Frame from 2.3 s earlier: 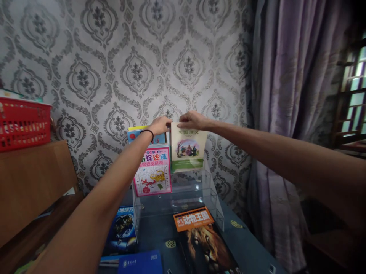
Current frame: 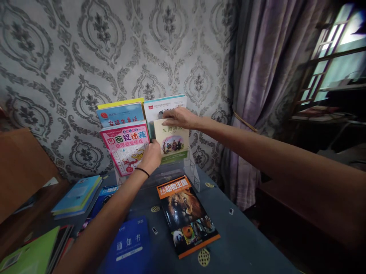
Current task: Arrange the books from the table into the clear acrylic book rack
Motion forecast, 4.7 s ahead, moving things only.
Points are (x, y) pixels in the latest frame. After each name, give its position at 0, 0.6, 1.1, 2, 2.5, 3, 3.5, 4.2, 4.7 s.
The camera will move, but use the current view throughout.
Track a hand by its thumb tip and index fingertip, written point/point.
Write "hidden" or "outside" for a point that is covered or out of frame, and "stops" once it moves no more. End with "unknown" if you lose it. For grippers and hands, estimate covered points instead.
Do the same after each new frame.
left hand: (154, 151)/(156, 146) (150, 143)/(154, 143) (123, 102)/(120, 92) (145, 106)/(145, 106) (145, 105)/(145, 107) (145, 105)/(146, 107) (144, 99)/(144, 100) (86, 87)/(102, 98) (95, 96)/(110, 107)
right hand: (164, 125)/(165, 122) (176, 120)/(177, 123) (182, 102)/(187, 93) (177, 103)/(175, 98) (178, 104)/(177, 96) (178, 103)/(180, 101) (179, 102)/(181, 100) (148, 97)/(150, 95) (142, 100)/(145, 106)

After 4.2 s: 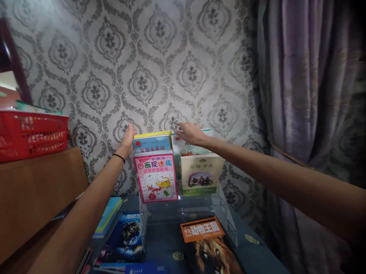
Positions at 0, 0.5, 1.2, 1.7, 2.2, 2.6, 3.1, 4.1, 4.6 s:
cream and green Three Kingdoms book: (201, 175) (201, 175) (201, 175) (201, 175) (201, 175) (201, 175) (201, 175) (200, 174) (194, 170)
left hand: (129, 122)/(137, 129) (134, 128)/(143, 137) (138, 132)/(138, 136) (137, 132)/(138, 137) (137, 136)/(141, 139) (138, 141)/(141, 143) (140, 158)/(140, 154) (170, 194)/(174, 187) (175, 214)/(178, 211)
right hand: (175, 130)/(176, 128) (169, 132)/(172, 137) (171, 132)/(170, 137) (172, 134)/(173, 139) (165, 137)/(164, 135) (169, 136)/(165, 133) (176, 163)/(171, 163) (211, 185)/(206, 174) (202, 177)/(200, 163)

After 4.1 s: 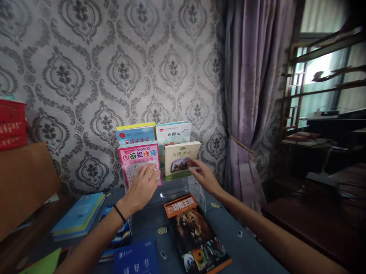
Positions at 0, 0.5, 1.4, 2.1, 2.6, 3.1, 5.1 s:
orange and black lion magazine: (193, 231) (193, 231) (193, 231) (175, 234) (168, 242) hidden outside
left hand: (157, 178)/(160, 173) (161, 195)/(163, 193) (161, 223)/(163, 217) (174, 229)/(161, 210) (175, 246)/(167, 229) outside/(106, 264) (151, 267)/(152, 256)
right hand: (190, 168)/(185, 160) (182, 163)/(180, 151) (184, 168)/(183, 154) (185, 178)/(184, 163) (187, 225)/(187, 210) unknown

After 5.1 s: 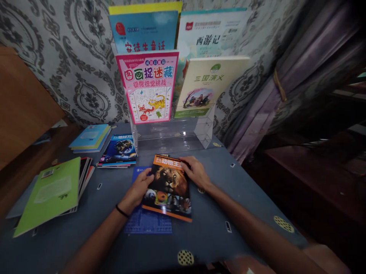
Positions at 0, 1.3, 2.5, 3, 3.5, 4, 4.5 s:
orange and black lion magazine: (169, 186) (159, 193) (153, 186) (153, 196) (154, 205) (165, 203) (164, 194)
left hand: (156, 175)/(157, 170) (158, 184)/(156, 196) (148, 174)/(145, 176) unknown
right hand: (181, 163)/(177, 159) (180, 163)/(179, 175) unknown

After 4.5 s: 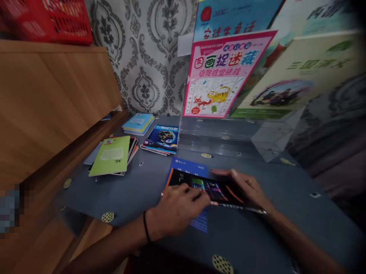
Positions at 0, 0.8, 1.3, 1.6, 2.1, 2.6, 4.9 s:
orange and black lion magazine: (210, 190) (211, 169) (220, 160) (239, 161) (257, 144) (352, 47) (282, 88)
left hand: (199, 202)/(204, 197) (195, 149)/(196, 153) (202, 147)/(196, 155) (218, 151)/(205, 159) (234, 136)/(225, 141) (300, 53)/(289, 63) (266, 82)/(257, 95)
right hand: (230, 170)/(213, 175) (230, 180)/(225, 188) (242, 170)/(234, 173) (266, 169)/(252, 169) (298, 148)/(273, 152) outside (320, 84)/(313, 86)

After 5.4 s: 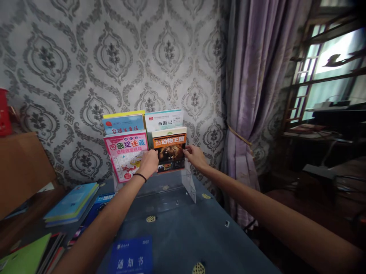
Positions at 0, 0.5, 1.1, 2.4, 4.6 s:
dark blue notice booklet: (132, 259) (132, 259) outside outside (130, 260)
left hand: (158, 152)/(160, 161) (154, 164)/(156, 163) (118, 258)/(110, 249) (117, 258)/(112, 243) (117, 255)/(130, 248)
right hand: (183, 150)/(182, 150) (185, 154)/(184, 150) (141, 256)/(139, 247) outside unknown

